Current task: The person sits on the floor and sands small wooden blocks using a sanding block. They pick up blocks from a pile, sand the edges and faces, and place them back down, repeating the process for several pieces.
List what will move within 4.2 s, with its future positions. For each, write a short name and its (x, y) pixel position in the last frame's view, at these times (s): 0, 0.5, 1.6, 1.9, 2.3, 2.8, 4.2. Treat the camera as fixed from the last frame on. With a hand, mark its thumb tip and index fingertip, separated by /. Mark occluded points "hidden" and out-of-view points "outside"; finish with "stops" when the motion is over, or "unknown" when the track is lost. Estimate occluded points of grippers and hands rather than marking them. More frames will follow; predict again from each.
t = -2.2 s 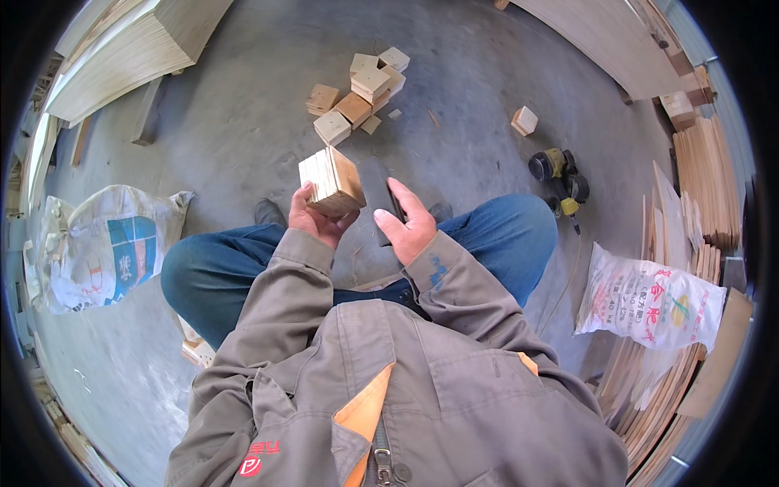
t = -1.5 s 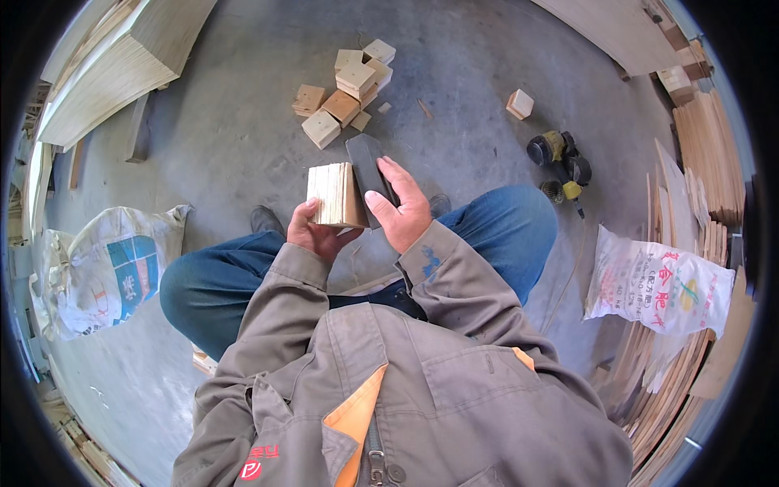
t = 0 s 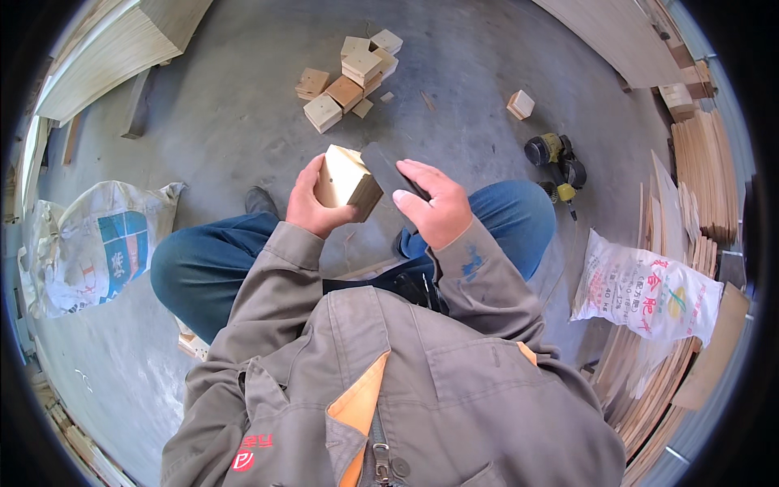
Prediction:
pale layered wooden block: (347, 181) (340, 178) (351, 186) (349, 181) (336, 176) (334, 174) (366, 188)
dark gray sanding block: (391, 180) (389, 183) (404, 158) (401, 181) (398, 191) (396, 196) (406, 149)
left hand: (353, 209)/(327, 156) (347, 209)/(318, 154) (352, 220)/(330, 159) (353, 215)/(330, 154) (338, 210)/(310, 149) (336, 208)/(309, 149) (362, 226)/(344, 160)
right hand: (404, 193)/(405, 164) (396, 197)/(398, 169) (415, 164)/(414, 143) (412, 181)/(406, 161) (407, 189)/(399, 173) (405, 196)/(401, 174) (412, 139)/(411, 130)

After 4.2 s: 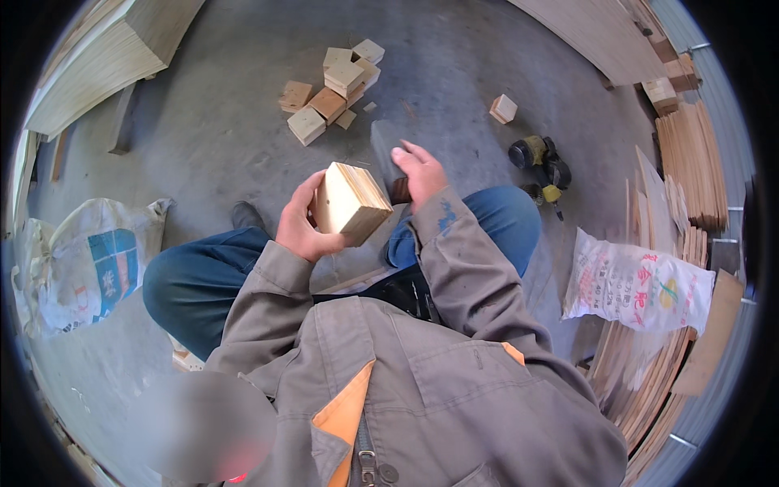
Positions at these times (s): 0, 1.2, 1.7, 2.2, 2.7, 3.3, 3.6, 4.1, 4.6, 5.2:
pale layered wooden block: (351, 202) (332, 201) (348, 194) (369, 191) (337, 184) (335, 183) (321, 173) (288, 169) (297, 175) (290, 172)
dark gray sanding block: (389, 161) (380, 217) (390, 197) (380, 191) (371, 186) (369, 179) (370, 176) (308, 204) (319, 145) (314, 162)
left hand: (348, 240)/(328, 174) (333, 228)/(311, 182) (354, 222)/(331, 177) (371, 229)/(352, 170) (325, 189)/(321, 169) (303, 175)/(334, 164) (289, 174)/(321, 160) (263, 176)/(294, 162) (286, 177)/(296, 169) (275, 175)/(283, 168)
right hand: (395, 151)/(394, 142) (392, 224)/(385, 196) (406, 200)/(391, 178) (418, 157)/(412, 151) (381, 181)/(375, 167) (376, 173)/(370, 156) (376, 174)/(379, 154) (314, 239)/(312, 194) (320, 167)/(330, 133) (319, 188)/(321, 150)

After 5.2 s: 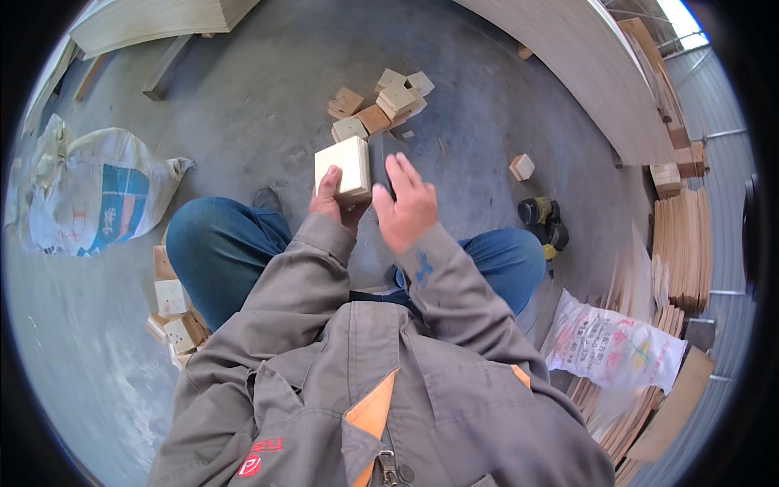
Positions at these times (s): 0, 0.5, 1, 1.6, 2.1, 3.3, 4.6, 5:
pale layered wooden block: (343, 169) (342, 173) (347, 178) (353, 177) (367, 176) (349, 180) (371, 190) (359, 185)
dark gray sanding block: (381, 167) (382, 170) (387, 165) (396, 171) (423, 153) (387, 173) (424, 195) (416, 194)
left hand: (332, 167)/(334, 165) (332, 171)/(342, 168) (337, 175)/(348, 174) (339, 174)/(354, 173) (340, 169)/(365, 165) (341, 173)/(363, 173) (356, 179)/(364, 178) (341, 175)/(349, 175)
right hand: (379, 191)/(390, 158) (374, 193)/(389, 163) (380, 187)/(393, 158) (391, 190)/(404, 160) (418, 170)/(433, 146) (381, 199)/(388, 168) (432, 193)/(430, 181) (423, 198)/(423, 180)

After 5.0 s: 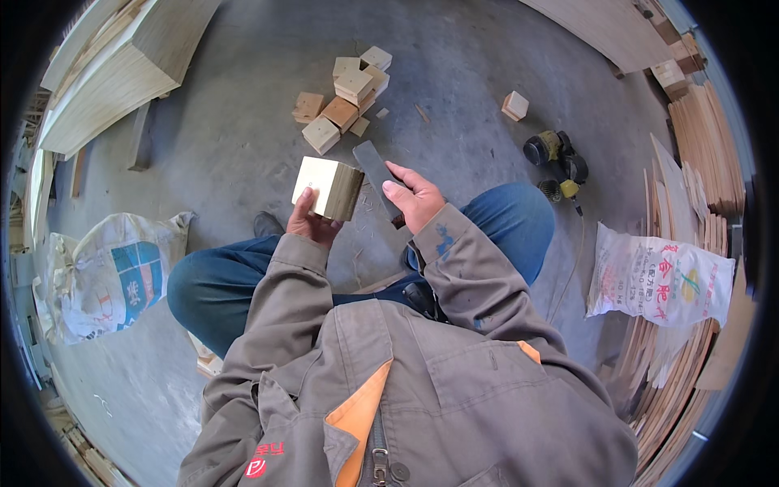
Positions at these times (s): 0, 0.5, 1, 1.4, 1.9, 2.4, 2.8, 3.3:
dark gray sanding block: (380, 181) (372, 198) (366, 192) (386, 184) (379, 188) (372, 198) (380, 202) (384, 173)
left hand: (303, 187)/(318, 181) (298, 187)/(308, 187) (310, 189)/(308, 182) (309, 188)/(320, 186) (314, 190)/(324, 185) (323, 199)/(306, 172) (319, 199)/(309, 174) (326, 202)/(325, 176)
right hand: (385, 184)/(384, 163) (373, 196)/(371, 178) (371, 195)/(371, 177) (390, 182)/(391, 171) (385, 187)/(389, 170) (379, 202)/(384, 182) (389, 202)/(392, 184) (390, 174)/(397, 158)

